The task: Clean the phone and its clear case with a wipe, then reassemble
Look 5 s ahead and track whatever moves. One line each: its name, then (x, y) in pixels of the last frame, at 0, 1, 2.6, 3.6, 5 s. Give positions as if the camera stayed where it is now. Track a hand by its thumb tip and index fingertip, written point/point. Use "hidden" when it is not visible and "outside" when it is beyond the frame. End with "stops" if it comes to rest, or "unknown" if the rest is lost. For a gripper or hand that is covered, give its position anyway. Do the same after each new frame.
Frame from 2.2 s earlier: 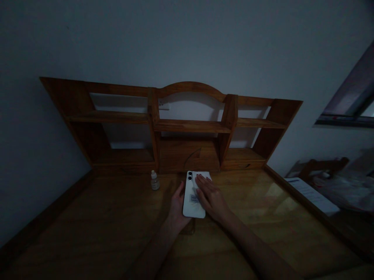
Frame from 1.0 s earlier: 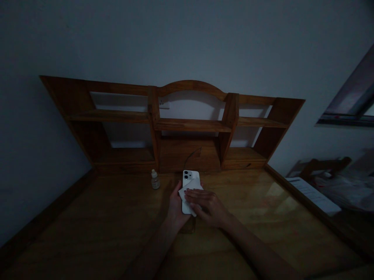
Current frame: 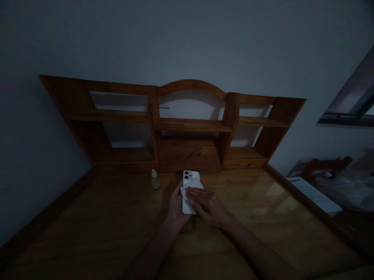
right hand: (192, 205)/(184, 195) (193, 205)/(184, 197) (191, 206)/(182, 197) (194, 202)/(185, 196) (189, 219)/(182, 199)

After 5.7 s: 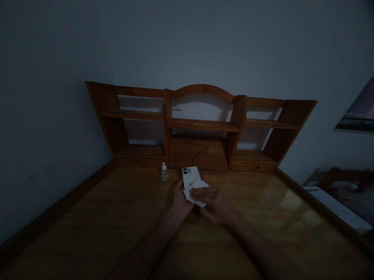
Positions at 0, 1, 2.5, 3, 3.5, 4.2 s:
white smartphone: (193, 184) (201, 190) (202, 189) (200, 188) (197, 186) (211, 178)
white cleaning wipe: (196, 192) (208, 178) (176, 183) (165, 191) (155, 200) (155, 200)
left hand: (188, 178)/(196, 174) (204, 184)/(202, 177) (192, 180)/(196, 175) unknown
right hand: (200, 207)/(190, 196) (207, 185)/(201, 175) (178, 174)/(179, 172) unknown

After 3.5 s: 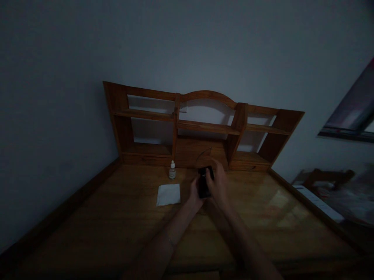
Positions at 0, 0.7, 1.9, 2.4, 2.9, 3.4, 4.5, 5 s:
white smartphone: (205, 182) (217, 175) (220, 182) (208, 192) (211, 192) (211, 192) (210, 195) (209, 191)
left hand: (200, 174)/(207, 175) (207, 169)/(210, 169) (195, 181)/(194, 171) unknown
right hand: (209, 170)/(211, 160) (216, 174)/(215, 171) (218, 181)/(214, 178) (210, 190)/(208, 179) (211, 188)/(210, 179) (211, 189)/(209, 178) (211, 191)/(207, 180) (214, 185)/(211, 180)

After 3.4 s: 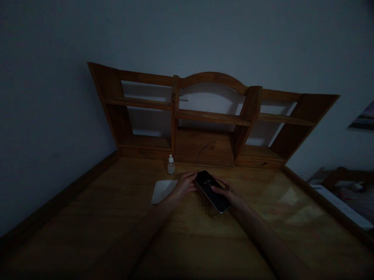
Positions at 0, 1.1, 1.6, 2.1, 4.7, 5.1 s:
right hand: (212, 188)/(211, 175) (212, 191)/(209, 177) (216, 184)/(213, 178) (218, 182)/(215, 179) (219, 180)/(215, 177) (220, 178)/(217, 175)

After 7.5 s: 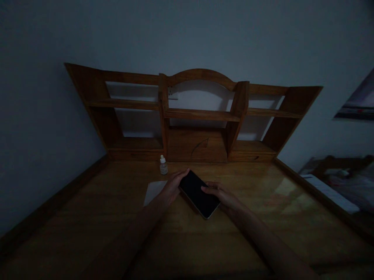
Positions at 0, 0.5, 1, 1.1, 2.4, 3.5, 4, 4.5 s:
white smartphone: (199, 194) (200, 188) (203, 190) (204, 188) (212, 177) (212, 180) stops
clear phone case: (199, 195) (200, 189) (202, 192) (203, 190) (211, 179) (212, 182) stops
left hand: (190, 169)/(191, 173) (191, 171)/(191, 174) (193, 171)/(194, 173) (193, 170)/(195, 173) (209, 199)/(211, 173) (209, 200)/(209, 177) stops
right hand: (202, 187)/(199, 188) (202, 183)/(202, 184) (205, 180)/(201, 185) (205, 179)/(201, 184) (217, 171)/(216, 172) stops

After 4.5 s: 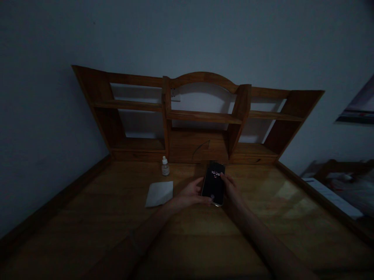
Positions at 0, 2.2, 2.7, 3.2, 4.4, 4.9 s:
white smartphone: (213, 184) (207, 187) stops
clear phone case: (213, 184) (207, 188) stops
left hand: (212, 202)/(211, 180) (203, 182)/(202, 185) (204, 183)/(205, 187) stops
right hand: (221, 173)/(220, 176) (214, 177)/(212, 181) unknown

